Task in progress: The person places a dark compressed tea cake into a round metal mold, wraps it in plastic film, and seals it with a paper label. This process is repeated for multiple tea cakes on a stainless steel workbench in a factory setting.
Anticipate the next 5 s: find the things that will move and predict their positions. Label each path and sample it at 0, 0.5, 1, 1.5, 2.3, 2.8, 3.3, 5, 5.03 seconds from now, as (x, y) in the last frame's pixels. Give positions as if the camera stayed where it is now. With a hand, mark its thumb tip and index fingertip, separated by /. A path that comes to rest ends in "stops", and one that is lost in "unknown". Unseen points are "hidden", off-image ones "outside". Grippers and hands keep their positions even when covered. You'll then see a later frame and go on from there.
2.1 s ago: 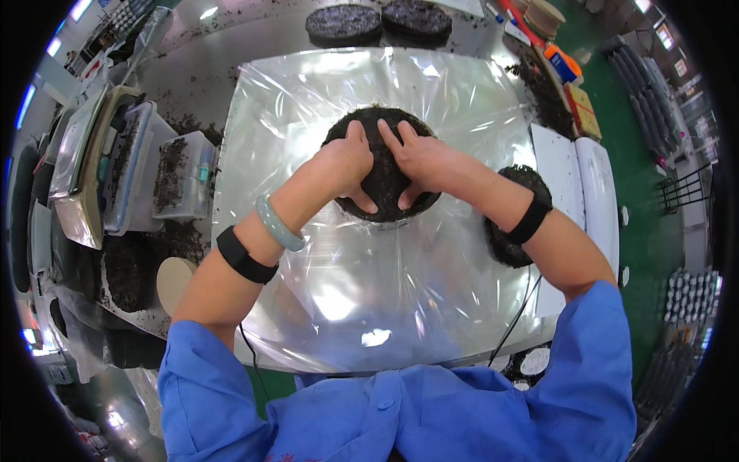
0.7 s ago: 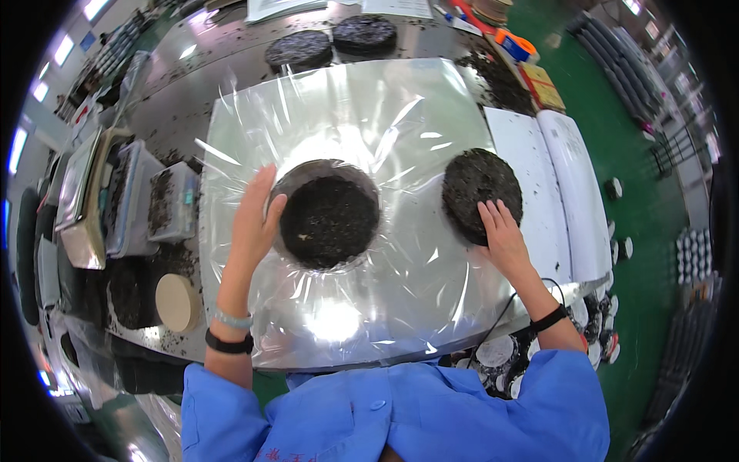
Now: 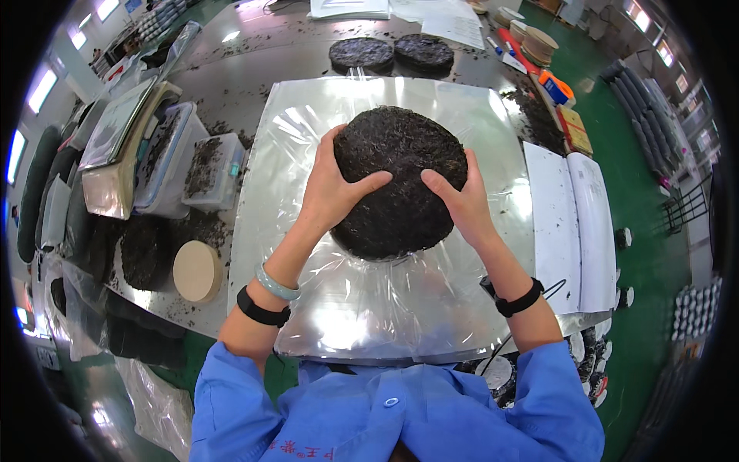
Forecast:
dark round tea cake: (397, 181) (384, 198) (380, 209) (384, 214) (379, 210) (379, 212) (373, 212) (385, 222) (386, 224)
clear plastic film sheet: (387, 214) (387, 214) (387, 214) (387, 214) (387, 214) (387, 214) (374, 230) (388, 204) (390, 205)
left hand: (380, 171)/(342, 124) (360, 186)/(333, 137) (358, 208)/(360, 171) (343, 205)/(346, 186) (163, 144)/(178, 148) (240, 209)/(240, 200) (347, 282)/(328, 255) (395, 241)/(413, 201) (397, 241)/(415, 203)
right hand: (428, 173)/(439, 149) (408, 180)/(418, 159) (377, 235)/(378, 218) (357, 258)/(350, 210) (367, 245)/(347, 216) (364, 248)/(347, 217) (357, 246)/(343, 215) (413, 229)/(425, 231) (432, 207)/(439, 210)

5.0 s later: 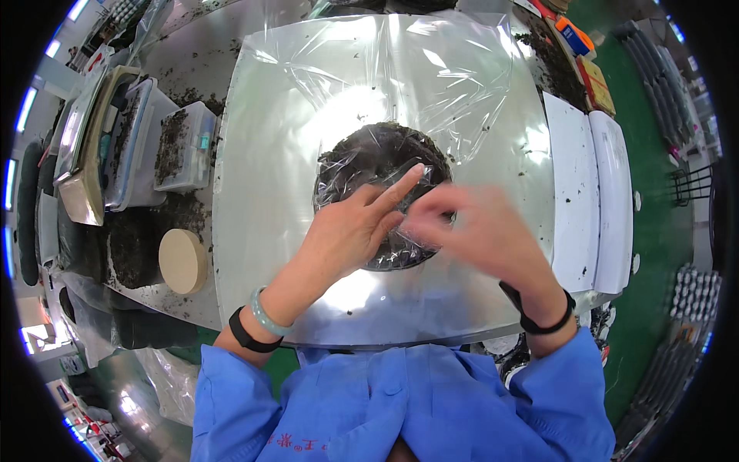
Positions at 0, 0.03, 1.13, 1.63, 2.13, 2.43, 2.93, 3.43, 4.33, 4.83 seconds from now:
dark round tea cake: (383, 195) (385, 196) (387, 199) (387, 199) (387, 199) (387, 199) (387, 199) (387, 199) (387, 199) (409, 211)
round metal ring mold: (383, 200) (383, 200) (383, 200) (383, 200) (383, 200) (383, 200) (383, 200) (383, 200) (388, 200) (407, 207)
clear plastic film sheet: (387, 173) (389, 174) (392, 205) (384, 201) (379, 199) (384, 197) (382, 200) (385, 199) (386, 200) (408, 210)
round white paper label: hidden hidden hidden hidden hidden (615, 151) (614, 139) (444, 147) (385, 200) (407, 214)
left hand: (397, 217)/(419, 169) (399, 217)/(422, 170) (379, 198)/(382, 190) (394, 222)/(390, 181) (371, 224)/(371, 189) (362, 216)/(367, 200) (368, 215)/(377, 192) (385, 228)/(390, 207) (356, 221)/(329, 178) (388, 150)/(387, 142)
right hand: (420, 207)/(434, 205) (444, 179)/(453, 179) (384, 250)/(405, 198) (393, 201)/(395, 168) (530, 165)/(542, 148) (586, 155)/(593, 146) (604, 140)/(604, 148) (481, 223)/(479, 170) (360, 251)/(338, 196) (380, 259)/(367, 210)

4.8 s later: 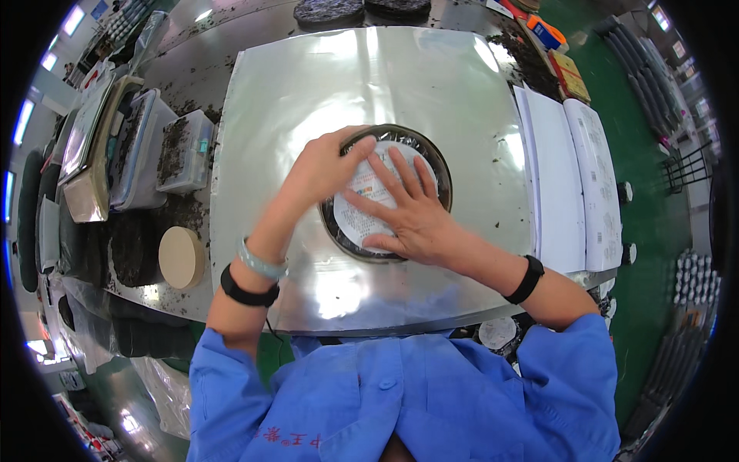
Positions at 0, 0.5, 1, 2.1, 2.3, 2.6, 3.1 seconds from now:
dark round tea cake: (385, 193) (384, 183) (412, 177) hidden hidden hidden hidden
round metal ring mold: (385, 193) (381, 206) (249, 209) (356, 201) (314, 297) (357, 130) (357, 130)
clear plastic film sheet: (385, 193) (383, 183) (411, 177) hidden hidden hidden hidden
round white paper label: (383, 196) (383, 173) (412, 178) hidden hidden hidden hidden
clear plastic film sheet: hidden hidden hidden (399, 186) (404, 187) (378, 171) (366, 150)
left hand: (363, 141)/(363, 137) (329, 141)/(338, 125) (311, 176)/(339, 181) (283, 271)/(280, 273) (247, 179)/(239, 190) (290, 270)/(285, 269) (236, 263)/(233, 254)
right hand: (362, 240)/(347, 195) (364, 212)/(358, 176) (456, 168)/(443, 172) (397, 269)/(419, 242) (362, 307)/(371, 282) (383, 248)/(384, 193) (456, 168)/(464, 166)

